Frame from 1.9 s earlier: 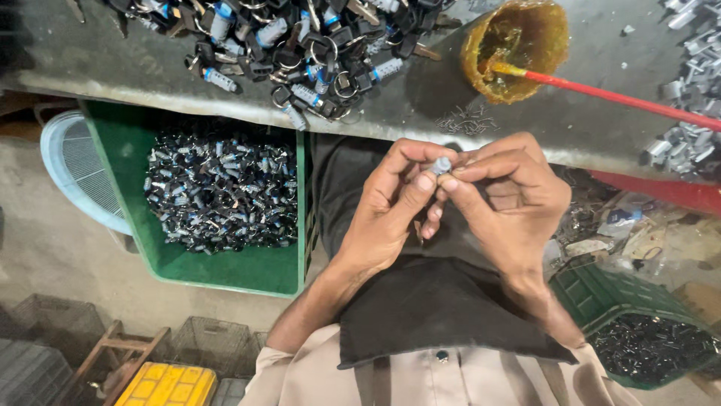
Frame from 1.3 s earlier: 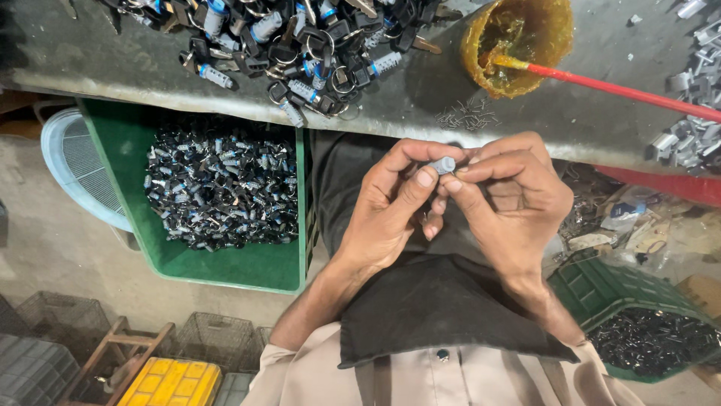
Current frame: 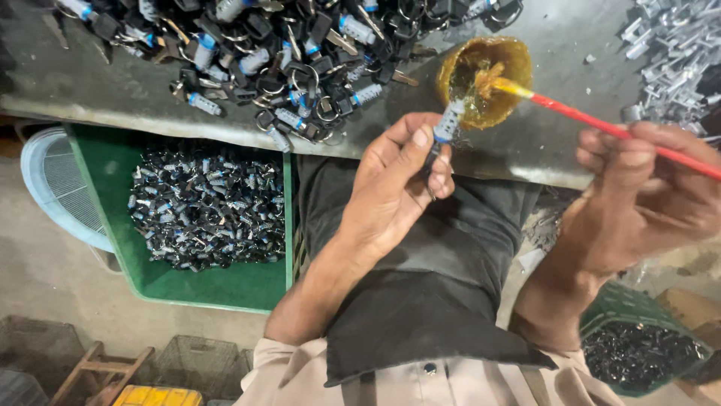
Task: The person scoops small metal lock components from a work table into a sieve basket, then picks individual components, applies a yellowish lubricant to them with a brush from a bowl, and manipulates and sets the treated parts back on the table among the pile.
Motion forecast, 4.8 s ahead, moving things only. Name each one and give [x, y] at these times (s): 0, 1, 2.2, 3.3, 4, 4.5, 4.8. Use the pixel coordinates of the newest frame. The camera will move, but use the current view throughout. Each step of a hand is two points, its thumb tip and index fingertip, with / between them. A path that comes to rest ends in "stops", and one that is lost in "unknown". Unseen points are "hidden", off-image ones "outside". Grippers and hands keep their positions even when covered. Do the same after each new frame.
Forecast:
red-handled brush: [608, 129] [576, 142] stops
grey lock cylinder with keys: [366, 95] [352, 135] [434, 199] hidden hidden hidden hidden
grey lock cylinder with keys: [300, 103] [300, 103] [300, 103] [300, 103] [314, 108] [350, 180] [415, 190]
left hand: [420, 137]/[441, 131] [375, 142]/[353, 127] [425, 205]/[441, 191] [220, 227]/[234, 211] [321, 116]/[304, 93] [331, 162]/[378, 173] [413, 199]/[424, 178]
right hand: [640, 124]/[647, 119] [481, 179]/[485, 165] [441, 210]/[470, 188] [478, 190]/[485, 152] [510, 183]/[523, 188] [447, 202]/[460, 197] [428, 203]/[446, 203]

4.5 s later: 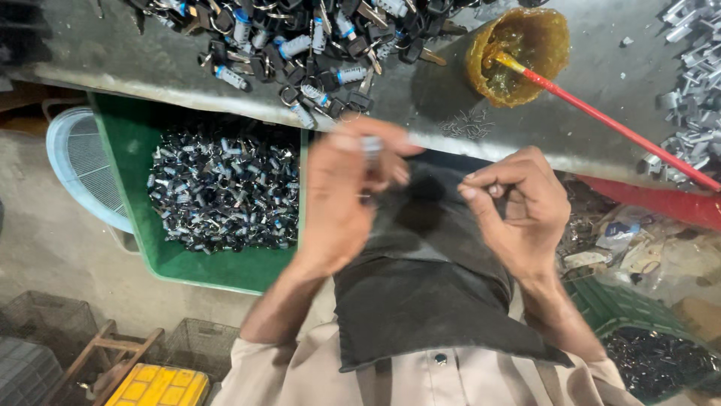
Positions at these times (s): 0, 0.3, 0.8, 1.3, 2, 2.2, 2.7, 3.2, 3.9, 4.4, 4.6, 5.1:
red-handled brush: [606, 121] [606, 121] [606, 121] [630, 110] [625, 87] stops
grey lock cylinder with keys: [371, 148] [434, 169] [440, 176] [467, 103] hidden hidden hidden hidden hidden hidden hidden hidden
grey lock cylinder with keys: [302, 114] [302, 114] [302, 114] [302, 114] [302, 114] [302, 114] [302, 114] [302, 114] [344, 92] [359, 142] [205, 144] [455, 208]
left hand: [351, 132]/[397, 148] [431, 179]/[442, 159] [431, 184]/[447, 165] [444, 116]/[455, 105] [280, 200]/[296, 183] [261, 152]/[250, 145] [451, 171]/[453, 157] [429, 166]/[429, 162] [362, 121]/[363, 101] [359, 147]/[347, 130] [208, 147]/[205, 124] [458, 215]/[470, 189]
right hand: [465, 186]/[479, 180] [446, 185]/[464, 185] [448, 186]/[465, 179] [637, 115]/[648, 115] [534, 162]/[538, 135] [495, 167]/[500, 131] [501, 180]/[510, 168] [450, 176]/[454, 161] [453, 177]/[462, 180] [433, 175]/[444, 168] [440, 182]/[447, 177] [540, 204]/[546, 206]

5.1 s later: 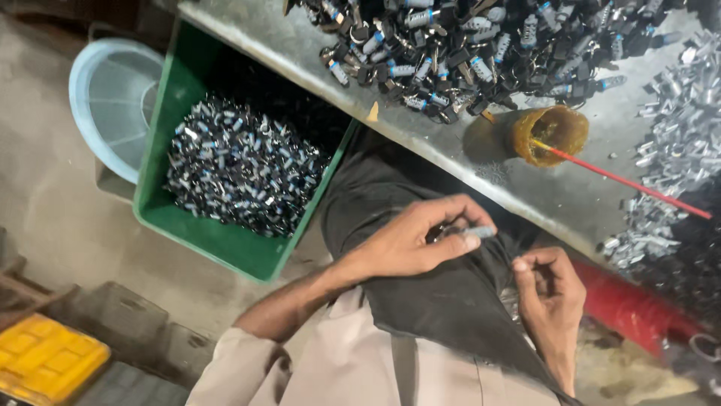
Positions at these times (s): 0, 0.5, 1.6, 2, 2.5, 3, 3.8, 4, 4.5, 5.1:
red-handled brush: [621, 179] [621, 179] [621, 179] [621, 179] [633, 204] [632, 208] [613, 188] stops
grey lock cylinder with keys: [478, 232] [450, 235] [452, 207] [457, 223] [500, 155] [506, 166] hidden hidden hidden hidden
grey lock cylinder with keys: [423, 111] [423, 111] [423, 111] [423, 111] [423, 111] [423, 111] [423, 111] [421, 116] [416, 140] [444, 185]
left hand: [474, 240]/[486, 225] [447, 238]/[452, 227] [442, 213]/[451, 202] [447, 225]/[459, 221] [477, 157]/[491, 159] [480, 169]/[493, 170] [374, 148]/[379, 128] [409, 134]/[414, 114] [401, 148]/[404, 144] [440, 197]/[456, 184]
right hand: [519, 263]/[524, 265] [529, 267]/[534, 263] [455, 223]/[469, 218] [459, 237]/[490, 226] [631, 221]/[634, 217] [664, 249]/[663, 238] [472, 206]/[481, 183] [460, 190]/[474, 165] [440, 190]/[447, 180] [469, 211]/[483, 209]

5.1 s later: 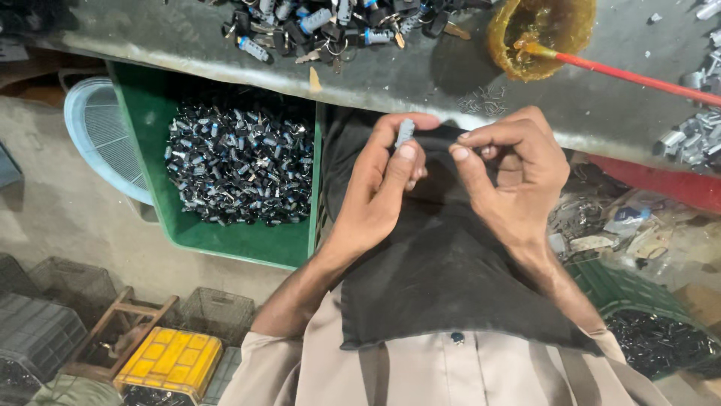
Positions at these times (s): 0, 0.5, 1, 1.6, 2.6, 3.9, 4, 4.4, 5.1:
red-handled brush: [622, 74] [622, 74] [622, 74] [644, 85] [634, 70] stops
grey lock cylinder with keys: [404, 133] [431, 145] [435, 149] [473, 121] hidden hidden hidden hidden hidden
grey lock cylinder with keys: [377, 36] [377, 36] [377, 36] [377, 36] [377, 36] [377, 36] [377, 36] [391, 49] [439, 140]
left hand: [415, 144]/[432, 119] [422, 155]/[433, 136] [425, 160]/[436, 141] [443, 129]/[450, 122] [282, 173]/[281, 148] [445, 98]/[433, 101] [443, 99]/[431, 94] [380, 53]/[375, 40] [430, 152]/[445, 134]
right hand: [458, 146]/[473, 140] [440, 160]/[453, 149] [450, 163]/[465, 163] [603, 122]/[654, 88] [512, 131]/[518, 100] [451, 124]/[454, 115] [456, 119]/[463, 116] [475, 134]/[487, 134] [449, 152]/[464, 145]

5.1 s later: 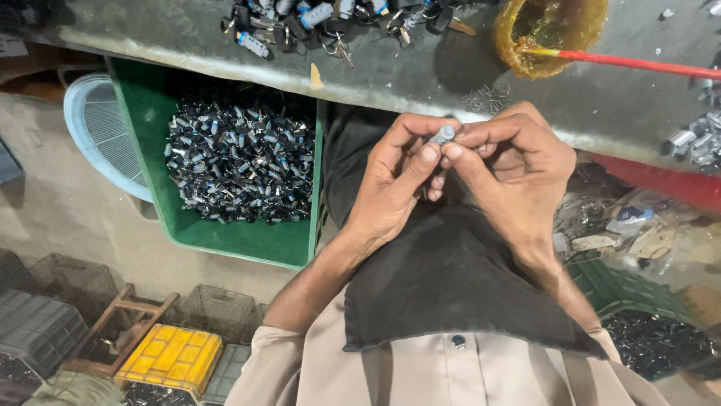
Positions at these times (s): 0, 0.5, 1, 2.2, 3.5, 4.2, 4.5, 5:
red-handled brush: [623, 62] [670, 71] [697, 81] [642, 66] [642, 66] [674, 90] [685, 71] [656, 64]
grey lock cylinder with keys: [443, 135] [492, 89] [496, 68] hidden hidden hidden hidden hidden
grey lock cylinder with keys: hidden hidden hidden [275, 21] [453, 143] [502, 53] [498, 77] hidden
left hand: [433, 148]/[448, 129] [466, 101]/[475, 90] [466, 71]/[492, 65] [285, 16]/[272, 7] [443, 149]/[460, 139] [469, 71]/[490, 65] [461, 89]/[487, 80] [312, 104]/[307, 94]
right hand: [453, 147]/[468, 140] [643, 78]/[670, 63] [698, 88]/[700, 74] [454, 125]/[458, 121] [458, 154]/[482, 153] [713, 96]/[711, 93] [686, 80]/[690, 68] [522, 134]/[526, 92]

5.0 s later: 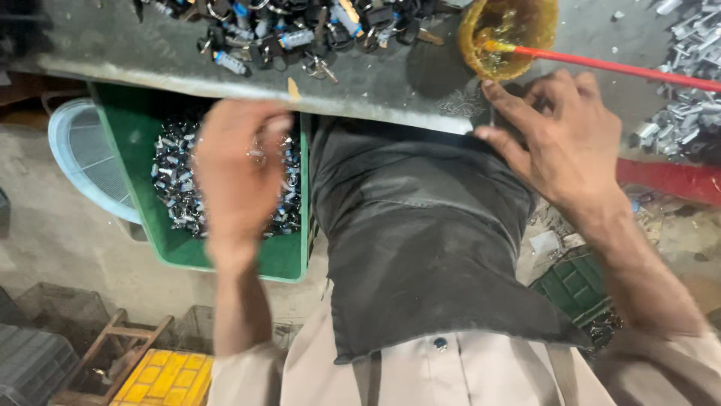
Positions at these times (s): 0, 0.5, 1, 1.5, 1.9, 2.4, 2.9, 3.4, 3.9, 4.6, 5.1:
red-handled brush: [603, 65] [603, 65] [603, 65] [603, 65] [603, 65] [603, 65] [624, 64] [613, 67] stops
grey lock cylinder with keys: [296, 38] [296, 38] [296, 38] [285, 42] [409, 137] [427, 150] [453, 62] [392, 151] hidden hidden hidden
grey lock cylinder with keys: hidden hidden hidden hidden hidden hidden hidden hidden hidden [320, 29] [420, 142]
left hand: [286, 119]/[282, 109] [469, 155]/[469, 152] [425, 102]/[416, 100] [297, 43]/[286, 24] [406, 148]/[417, 126] [416, 153]/[437, 145] [430, 74]/[450, 67] [368, 141]/[398, 135] [400, 53]/[374, 21] [346, 42]/[320, 20] [411, 157]/[420, 133]
right hand: [493, 137]/[493, 97] [480, 166]/[489, 155] [431, 127]/[436, 120] [463, 137]/[471, 143] [427, 152]/[441, 144] [440, 166]/[463, 142] [652, 68]/[654, 67] [556, 131]/[560, 107] [419, 136]/[419, 99] [452, 150]/[462, 147] [431, 155]/[444, 149]

